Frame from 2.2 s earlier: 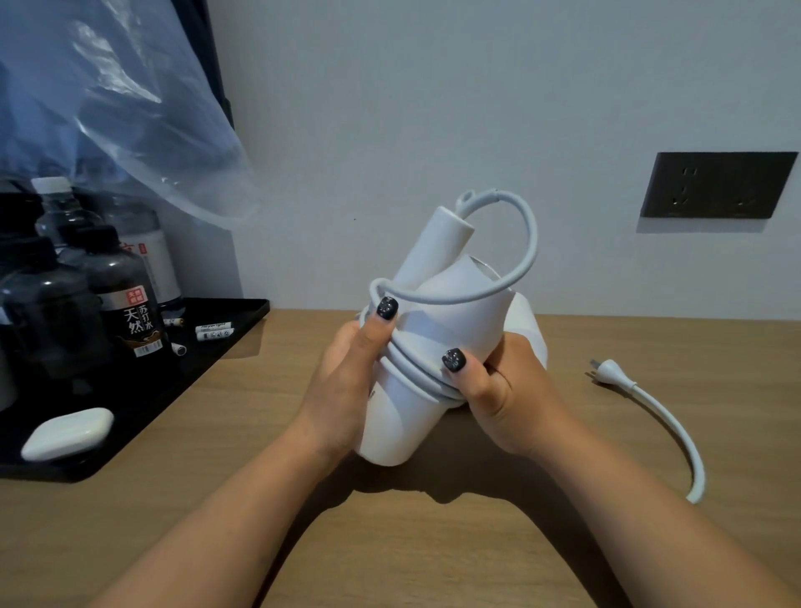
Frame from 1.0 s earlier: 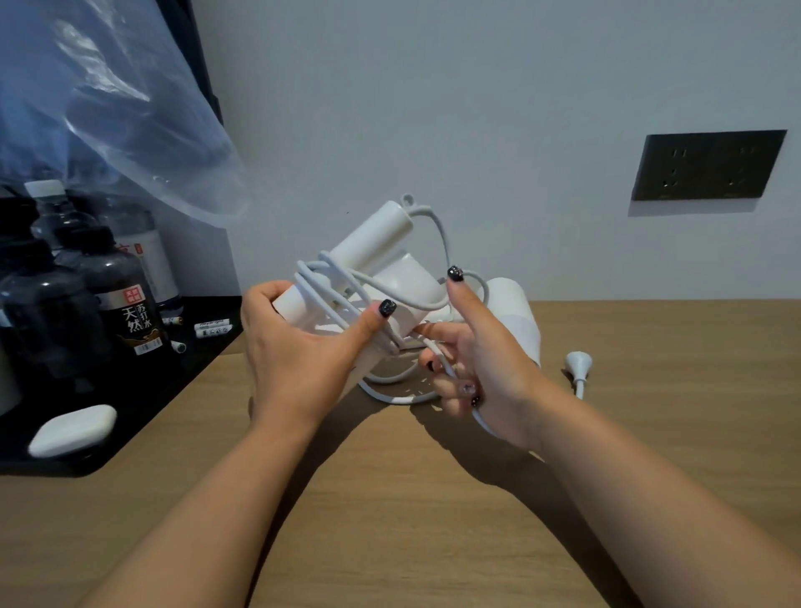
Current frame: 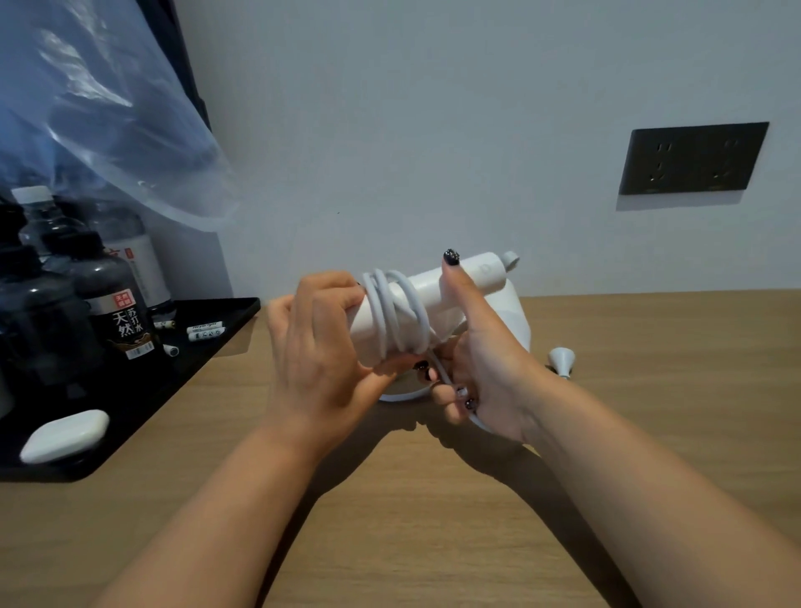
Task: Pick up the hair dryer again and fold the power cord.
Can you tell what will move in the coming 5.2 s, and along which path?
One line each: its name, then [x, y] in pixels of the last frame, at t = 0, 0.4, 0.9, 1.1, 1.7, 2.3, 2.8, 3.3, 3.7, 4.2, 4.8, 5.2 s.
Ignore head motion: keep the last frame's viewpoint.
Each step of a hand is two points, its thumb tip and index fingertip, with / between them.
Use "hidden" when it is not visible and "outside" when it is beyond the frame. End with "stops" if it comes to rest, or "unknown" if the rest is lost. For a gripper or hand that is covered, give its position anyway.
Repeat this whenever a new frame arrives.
white folded hair dryer with wrapped cord: [407, 311] [423, 309] [404, 345] [402, 344] [370, 305] [351, 302] [356, 303] [380, 299] [388, 300] stops
left hand: [421, 351]/[361, 290] [426, 360]/[380, 298] [362, 380]/[405, 360] [371, 372]/[405, 346] [394, 338]/[339, 300] [369, 330]/[308, 302] [387, 335]/[314, 266] [410, 360]/[325, 252] [411, 367]/[334, 253] [407, 369]/[337, 253] [396, 359]/[330, 251] [416, 364]/[337, 249]
right hand: [442, 264]/[408, 358] [453, 269]/[441, 334] [459, 313]/[409, 309] [454, 313]/[428, 333] [469, 273]/[476, 297] [454, 319]/[422, 325] [412, 324]/[407, 305] [425, 278]/[432, 298] [441, 280]/[454, 299] [453, 269]/[454, 285] [441, 288]/[453, 283] [442, 292]/[454, 296]

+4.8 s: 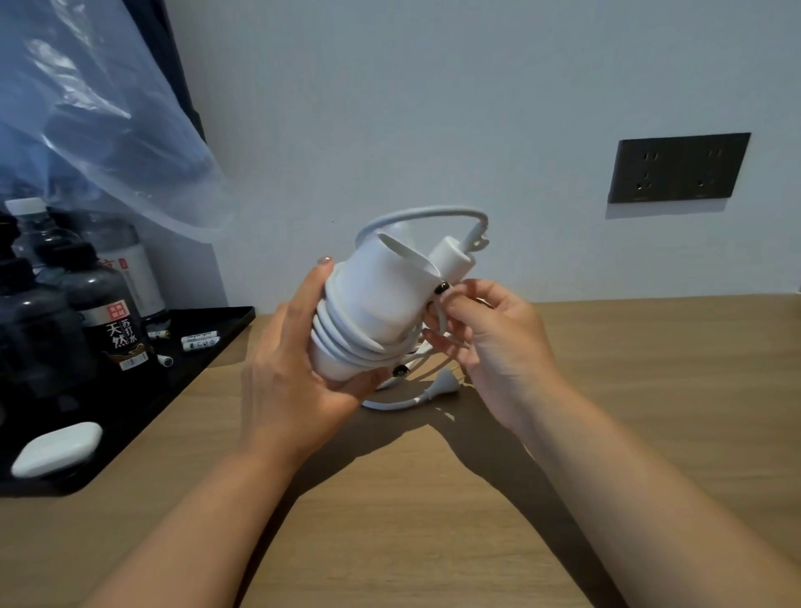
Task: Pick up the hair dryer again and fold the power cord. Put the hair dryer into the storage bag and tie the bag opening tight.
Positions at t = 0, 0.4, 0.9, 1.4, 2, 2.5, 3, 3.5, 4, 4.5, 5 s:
white folded hair dryer with wrapped cord: [376, 311] [381, 310] [366, 305] [373, 314] [369, 326] [374, 337] [376, 350] [363, 355] stops
left hand: [389, 368]/[323, 262] [409, 374]/[330, 261] [397, 354]/[326, 272] [398, 358]/[331, 274] [377, 340]/[347, 330] [370, 356]/[343, 332] [387, 414]/[329, 330] [435, 573]/[392, 437] outside outside outside
right hand: [433, 297]/[445, 293] [434, 301]/[446, 306] [431, 306]/[418, 278] [437, 307]/[420, 291] [408, 322]/[432, 262] [393, 359]/[427, 298] [412, 398]/[439, 333] [517, 554]/[583, 449] outside outside outside

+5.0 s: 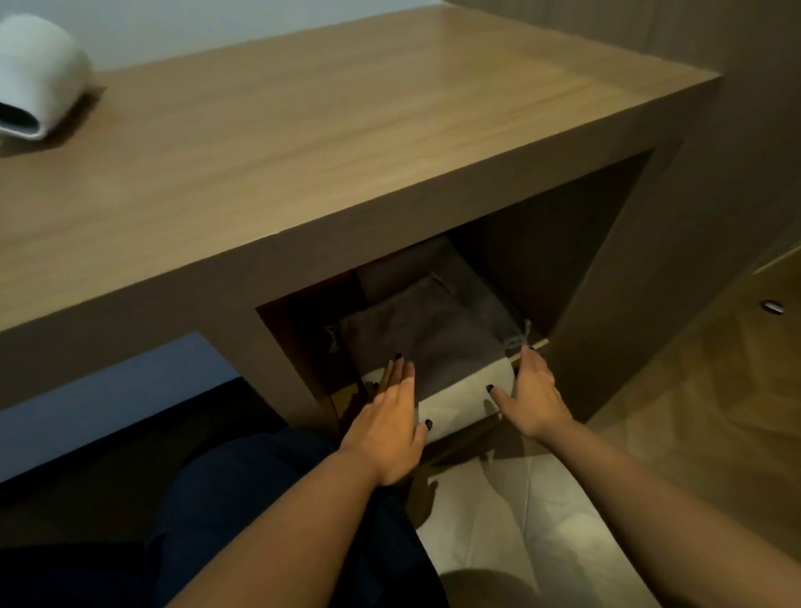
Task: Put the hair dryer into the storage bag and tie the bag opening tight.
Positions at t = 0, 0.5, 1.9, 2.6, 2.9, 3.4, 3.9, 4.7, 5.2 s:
beige drawstring storage bag: [458, 401] [449, 414] [481, 369] [9, 391] outside outside outside outside outside
left hand: [429, 413]/[409, 352] [415, 395]/[382, 344] [232, 372]/[265, 414] outside outside outside outside outside outside
right hand: [488, 385]/[524, 342] [476, 371]/[504, 354] [484, 9]/outside outside outside outside outside unknown

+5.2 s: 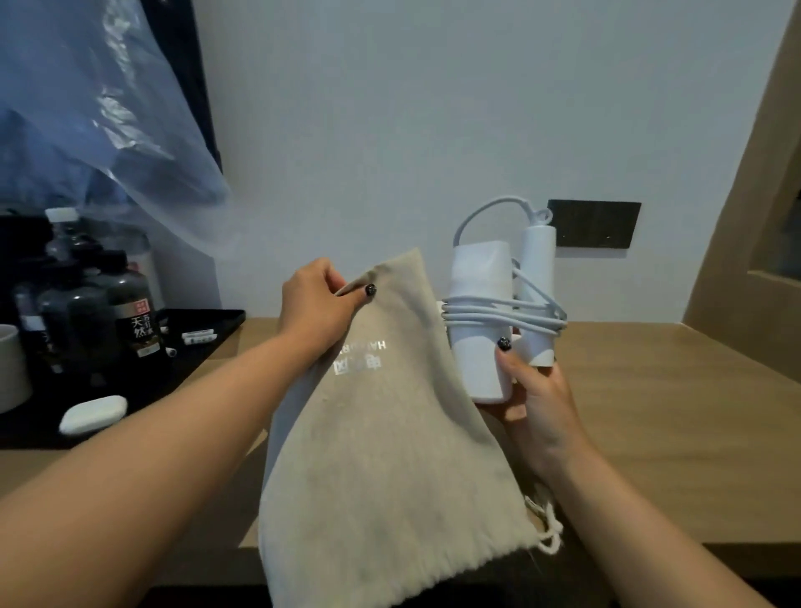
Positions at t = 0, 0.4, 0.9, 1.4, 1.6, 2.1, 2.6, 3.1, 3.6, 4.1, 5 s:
white folded hair dryer with wrapped cord: [498, 313] [424, 329] [431, 320] [431, 328] [444, 330] [496, 401] [474, 501] [503, 532] [443, 563] [421, 537] [356, 457]
beige drawstring storage bag: [388, 445] [334, 450] [329, 409] [328, 395] [320, 390] [343, 424] [341, 425] [342, 430] [327, 442] [320, 454] [303, 428]
left hand: [368, 282]/[341, 291] [347, 315]/[319, 286] [356, 442]/[344, 391] [299, 397]/[302, 366] [336, 468]/[326, 410] [346, 449]/[331, 500] [332, 390]/[339, 420] [319, 378]/[326, 417] [312, 392]/[311, 440] [352, 402]/[359, 407] [295, 458]/[312, 389]
right hand: [492, 351]/[495, 332] [431, 359]/[428, 339] [437, 350]/[429, 337] [431, 367]/[425, 340] [441, 375]/[442, 347] [497, 441]/[492, 401] [463, 607]/[486, 509] outside/[525, 531] outside/[472, 545] outside/[458, 522] [402, 490]/[386, 429]

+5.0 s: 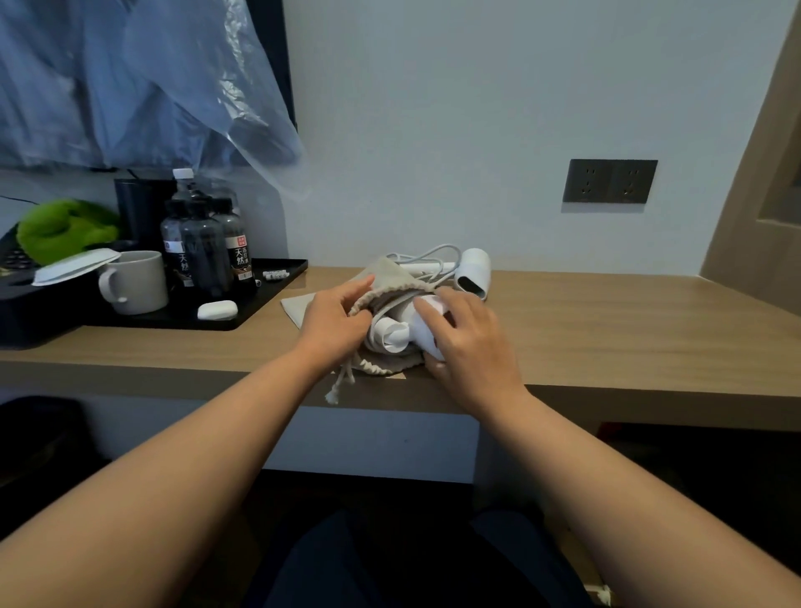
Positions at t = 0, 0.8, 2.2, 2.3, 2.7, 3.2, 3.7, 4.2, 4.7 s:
white folded hair dryer with wrapped cord: [407, 323] [425, 319] [421, 304] [425, 304] [421, 297] hidden hidden hidden hidden
beige drawstring storage bag: [369, 307] [376, 300] [375, 293] [374, 296] [384, 286] [384, 289] [362, 271] [364, 269] [345, 279]
left hand: [367, 318]/[375, 281] [429, 268]/[435, 270] [424, 328]/[399, 246] [438, 320]/[424, 246] [426, 307]/[420, 265] [385, 307]/[372, 251] [358, 304]/[361, 249] [352, 304]/[354, 241] [336, 324]/[310, 281]
right hand: [439, 347]/[428, 302] [427, 353]/[455, 304] [459, 316]/[461, 287] [451, 313]/[451, 289] [463, 298]/[453, 304] [438, 310]/[432, 290] [390, 287]/[382, 266] [398, 297]/[377, 262] [351, 311]/[338, 293]

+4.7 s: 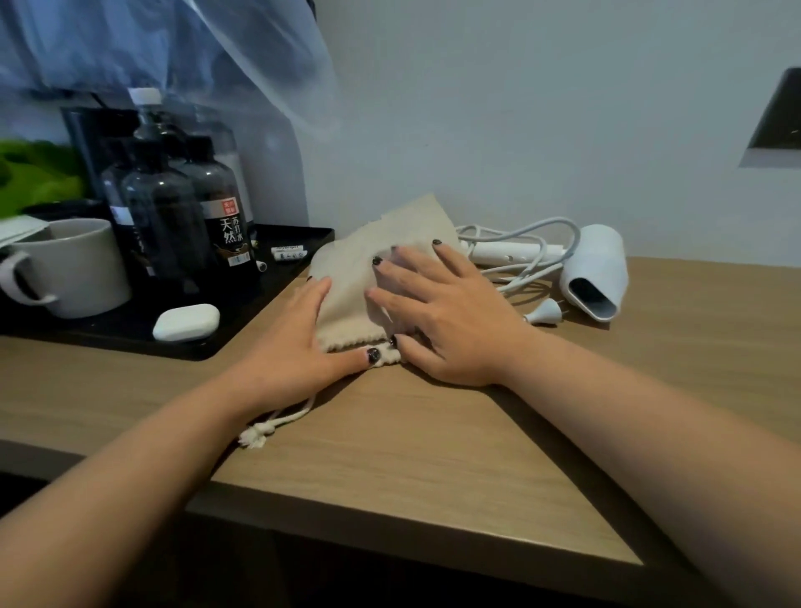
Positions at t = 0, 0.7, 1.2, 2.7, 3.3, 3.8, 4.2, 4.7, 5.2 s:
beige drawstring storage bag: [388, 276] [452, 254] [474, 262] [496, 262] [495, 258] stops
left hand: [371, 354]/[332, 274] [438, 327]/[444, 279] [409, 366]/[401, 297] [404, 249]/[421, 252] [421, 287]/[409, 305] [413, 277]/[402, 332] [401, 266]/[436, 274] [429, 310]/[444, 261] [451, 311]/[444, 286]
right hand: [397, 335]/[375, 298] [459, 321]/[434, 305] [440, 343]/[428, 304] [429, 296]/[437, 316] [439, 315]/[444, 322] [447, 314]/[443, 317] [433, 325]/[450, 331] [443, 308]/[456, 320] [454, 321]/[480, 324]

